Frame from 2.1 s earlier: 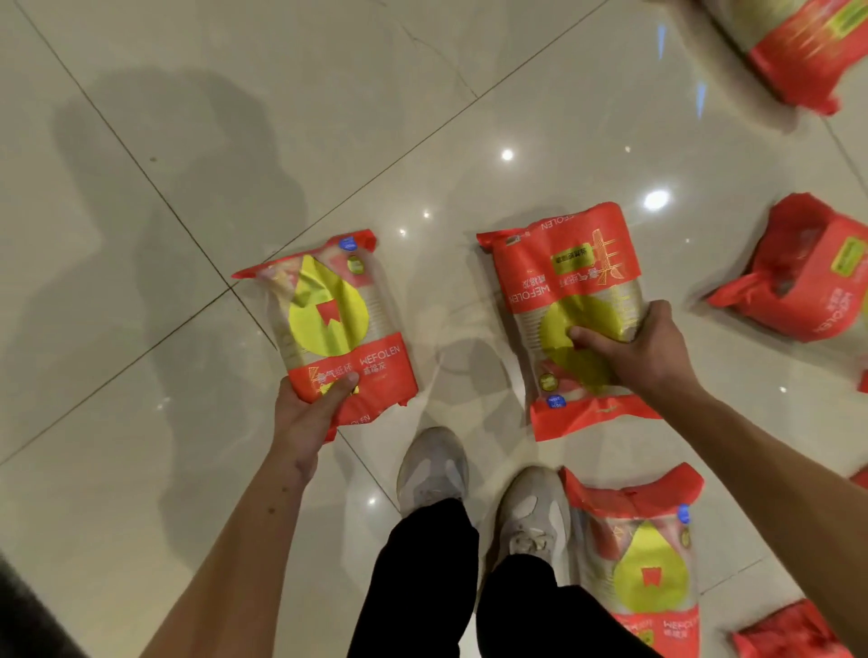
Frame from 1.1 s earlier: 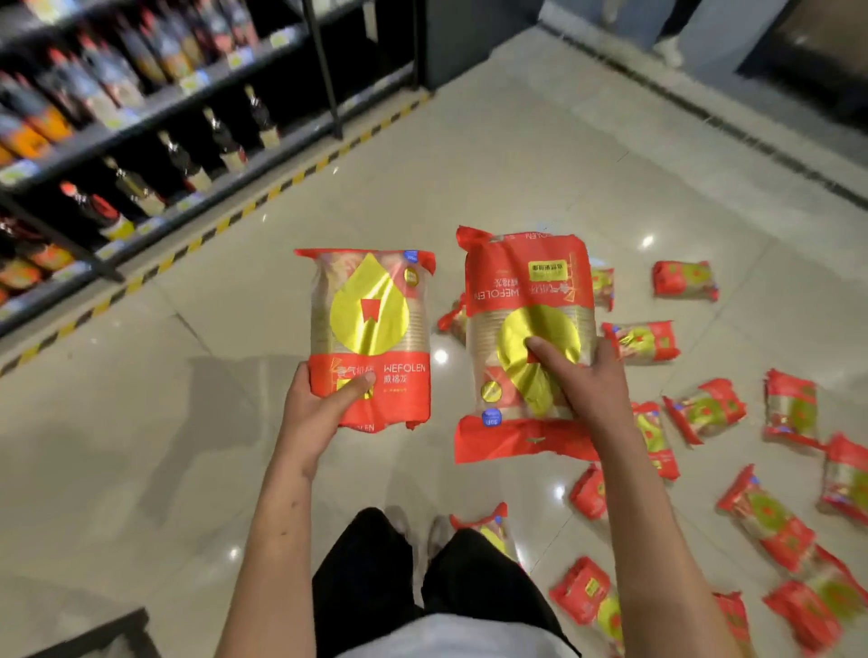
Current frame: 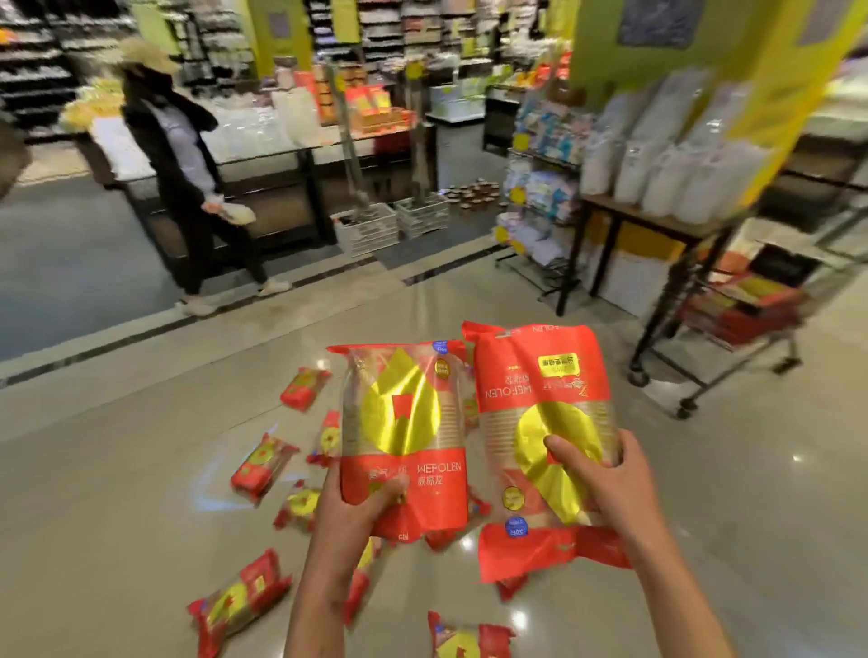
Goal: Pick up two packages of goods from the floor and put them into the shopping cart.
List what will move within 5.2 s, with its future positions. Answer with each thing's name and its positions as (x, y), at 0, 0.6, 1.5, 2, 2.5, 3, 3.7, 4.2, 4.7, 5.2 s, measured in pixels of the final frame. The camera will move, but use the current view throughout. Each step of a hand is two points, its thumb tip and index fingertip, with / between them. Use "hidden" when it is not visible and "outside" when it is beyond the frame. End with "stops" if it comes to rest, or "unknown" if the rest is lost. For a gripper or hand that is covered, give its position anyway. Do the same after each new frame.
red and gold noodle package: (403, 437) (779, 380) outside outside (833, 200) (783, 239) (761, 291) (764, 283) (816, 229) hidden
red and gold noodle package: (545, 448) outside outside outside outside (825, 218) (788, 271) (792, 261) (829, 221) hidden
left hand: (408, 485)/(375, 456) (792, 419)/(734, 392) outside/(866, 271) outside/(847, 228) (850, 201)/(809, 217) (797, 239)/(774, 245) (790, 280)/(769, 293) (790, 274)/(764, 286) (785, 217)/(766, 218) (863, 233)/(851, 239)
right hand: (548, 448)/(580, 435) outside outside outside outside (821, 223)/(822, 233) (794, 273)/(794, 279) (795, 264)/(799, 264) (779, 213)/(764, 213) (835, 215)/(818, 218)

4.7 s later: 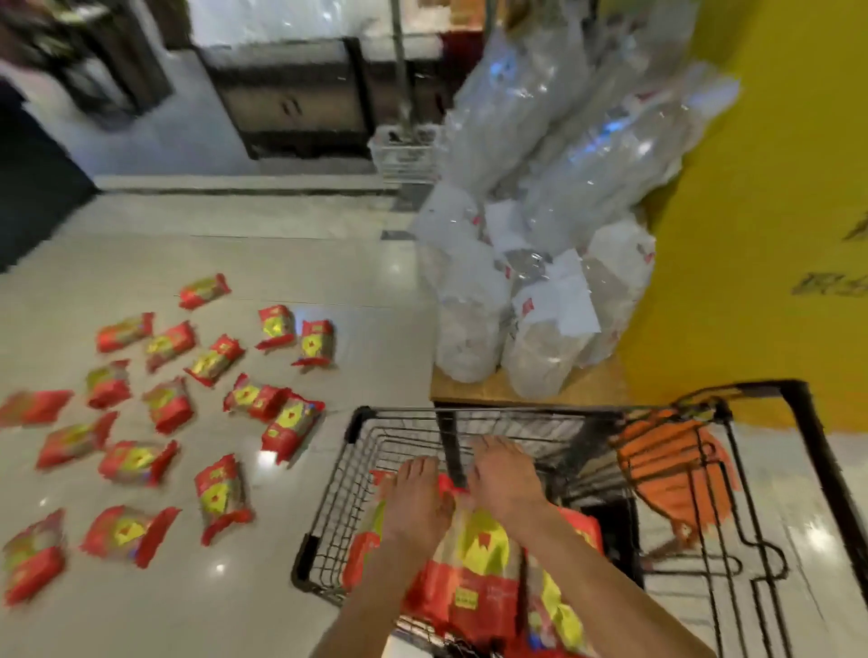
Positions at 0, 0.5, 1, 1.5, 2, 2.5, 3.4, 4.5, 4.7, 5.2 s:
red and gold noodle package: (34, 556) (34, 556) (34, 556) (34, 556) (34, 556) (34, 556) (27, 554) outside outside outside
red and gold noodle package: (129, 533) (129, 533) (129, 533) (129, 533) (129, 533) (129, 533) (120, 538) outside outside outside
left hand: (449, 491)/(437, 460) outside/(103, 654) outside outside outside outside (27, 558)/(25, 564) outside outside outside
right hand: (478, 472)/(477, 447) (133, 581)/(133, 549) outside outside outside outside (96, 532)/(129, 518) outside outside outside

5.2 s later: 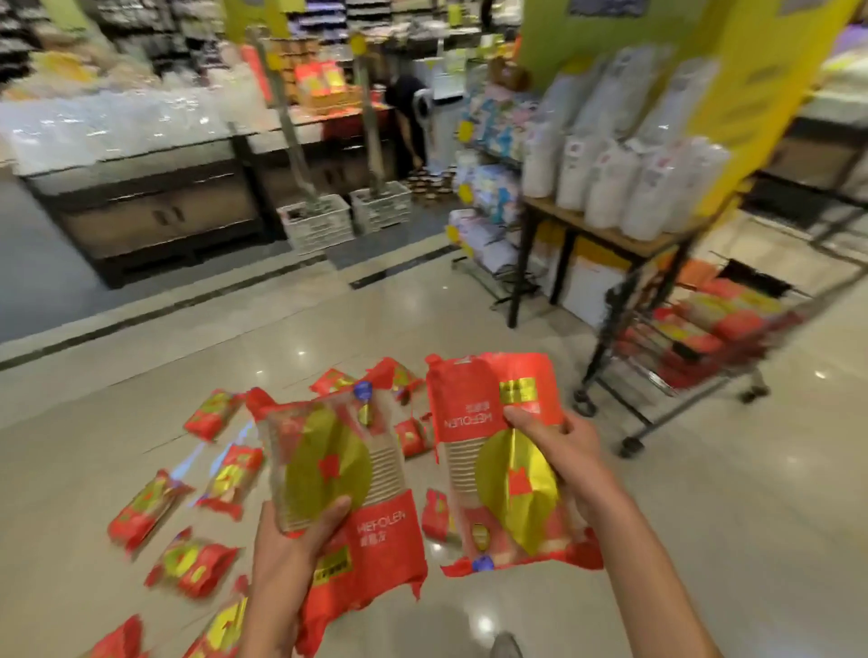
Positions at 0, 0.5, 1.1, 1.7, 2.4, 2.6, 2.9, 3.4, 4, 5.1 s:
red and gold noodle package: (339, 499) (623, 404) (775, 342) (773, 271) (722, 271) (711, 289) (694, 311) (691, 325) (688, 312) (688, 312)
red and gold noodle package: (505, 461) (801, 439) outside outside (806, 229) (784, 242) (764, 272) (758, 285) (801, 252) hidden
left hand: (355, 508)/(324, 473) (654, 418)/(599, 391) (800, 336)/(757, 325) (799, 259)/(750, 264) (730, 263)/(716, 265) (726, 274)/(696, 298) (707, 300)/(683, 320) (704, 322)/(688, 332) (733, 248)/(714, 249) (777, 326)/(753, 330)
right hand: (508, 417)/(515, 418) (817, 392)/(811, 398) outside outside (794, 212)/(791, 230) (768, 227)/(772, 240) (751, 263)/(755, 268) (750, 277)/(754, 282) (744, 229)/(732, 230) (764, 301)/(741, 304)

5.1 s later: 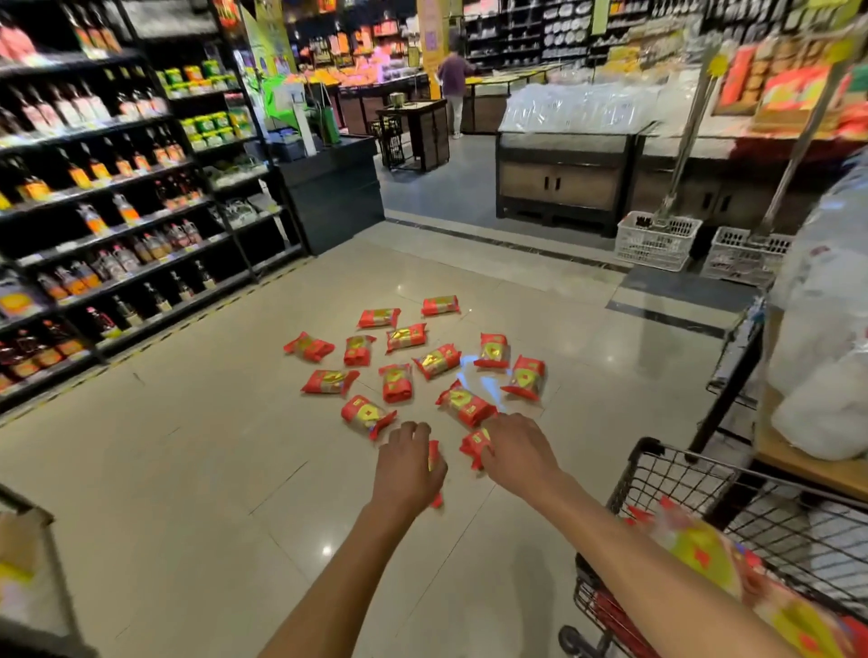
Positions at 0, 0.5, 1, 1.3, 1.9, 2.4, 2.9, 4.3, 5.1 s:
red and gold noodle package: (434, 472) (434, 472) (434, 472) (434, 472) (422, 463) (414, 498) (423, 460) (524, 271) (604, 442)
red and gold noodle package: (477, 446) (477, 446) (477, 446) (477, 446) (477, 446) (494, 436) (495, 412) (562, 268) (658, 552)
left hand: (442, 453)/(428, 431) (409, 397)/(399, 379) (418, 368)/(410, 359) (413, 351)/(405, 341) (435, 429)/(423, 434) (424, 466)/(412, 477) (432, 426)/(420, 436) (511, 247)/(513, 248) (593, 419)/(607, 411)
right hand: (489, 447)/(488, 436) (472, 402)/(475, 399) (473, 362)/(477, 357) (469, 342)/(475, 341) (480, 430)/(486, 443) (479, 438)/(489, 455) (484, 408)/(501, 423) (539, 265)/(561, 284) (604, 541)/(635, 587)

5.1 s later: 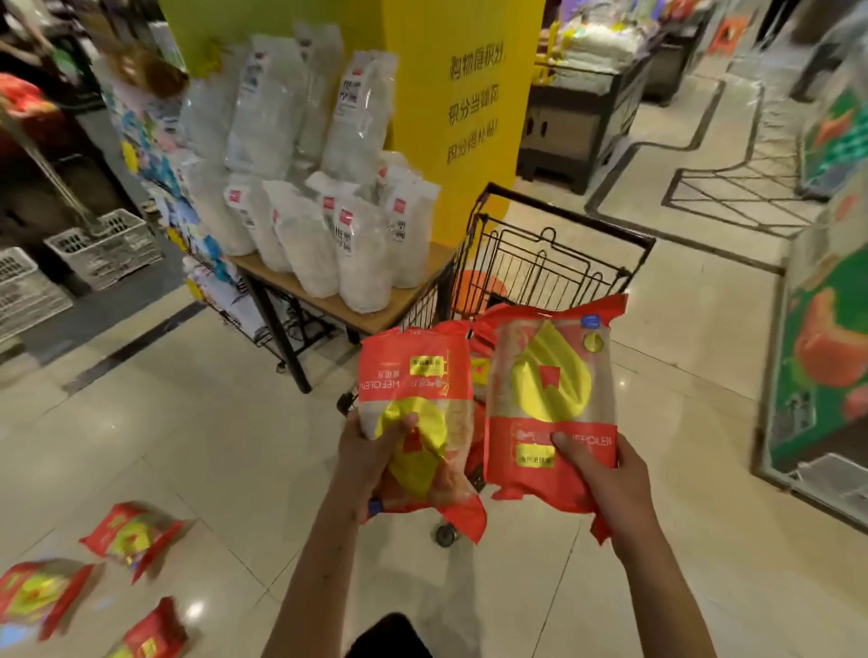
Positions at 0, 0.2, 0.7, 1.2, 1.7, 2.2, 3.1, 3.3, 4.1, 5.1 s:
red and gold noodle package: (416, 423) (442, 388) (461, 342) (450, 402) (461, 400) (464, 407) (477, 398) hidden hidden hidden
red and gold noodle package: (549, 404) (561, 367) (529, 288) (483, 336) (494, 348) (498, 352) hidden hidden hidden hidden
left hand: (417, 420)/(393, 407) (439, 379)/(420, 379) (460, 337)/(440, 346) (446, 388)/(432, 417) (465, 387)/(455, 402) (471, 385)/(452, 424) (335, 451)/(285, 462) outside outside outside
right hand: (555, 440)/(573, 430) (569, 392)/(579, 390) (539, 305)/(546, 303) (496, 343)/(506, 346) (510, 355)/(518, 357) (512, 360)/(521, 361) (328, 417)/(295, 410) (278, 560)/(235, 558) outside outside

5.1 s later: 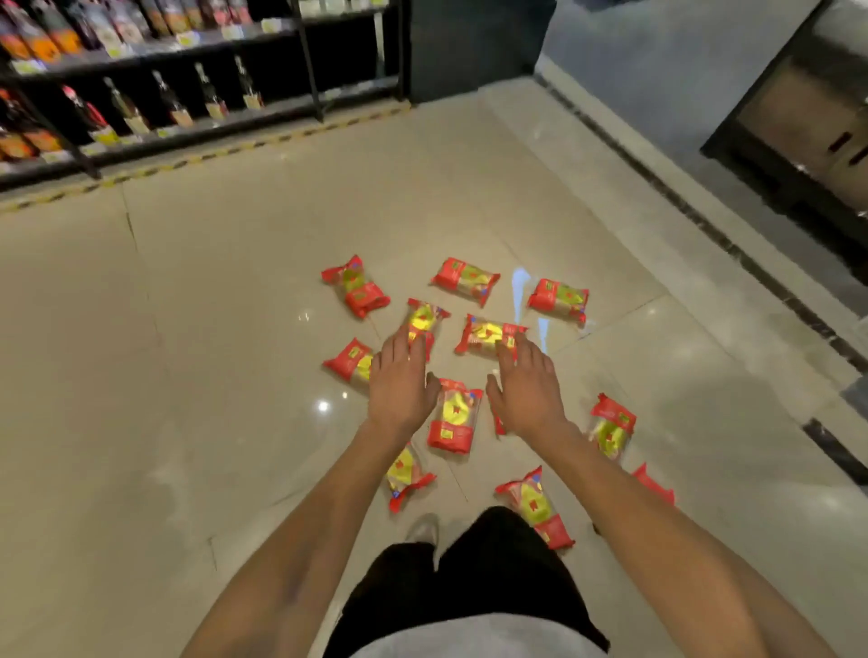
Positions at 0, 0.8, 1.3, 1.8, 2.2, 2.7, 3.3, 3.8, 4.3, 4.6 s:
red and gold noodle package: (404, 476) (396, 457) (396, 437) (436, 288) (547, 155) (700, 290) outside hidden hidden hidden
red and gold noodle package: (456, 415) (454, 413) (449, 403) (500, 285) (656, 215) (850, 498) hidden hidden hidden hidden
left hand: (428, 383)/(418, 347) (397, 458)/(379, 474) (395, 439)/(385, 449) (428, 294)/(408, 307) (531, 162)/(504, 165) (693, 283)/(677, 278) outside unknown
right hand: (494, 386)/(505, 352) (449, 423)/(467, 434) (444, 405)/(465, 410) (513, 293)/(524, 294) (660, 231)/(687, 233) (794, 525)/(844, 560) unknown

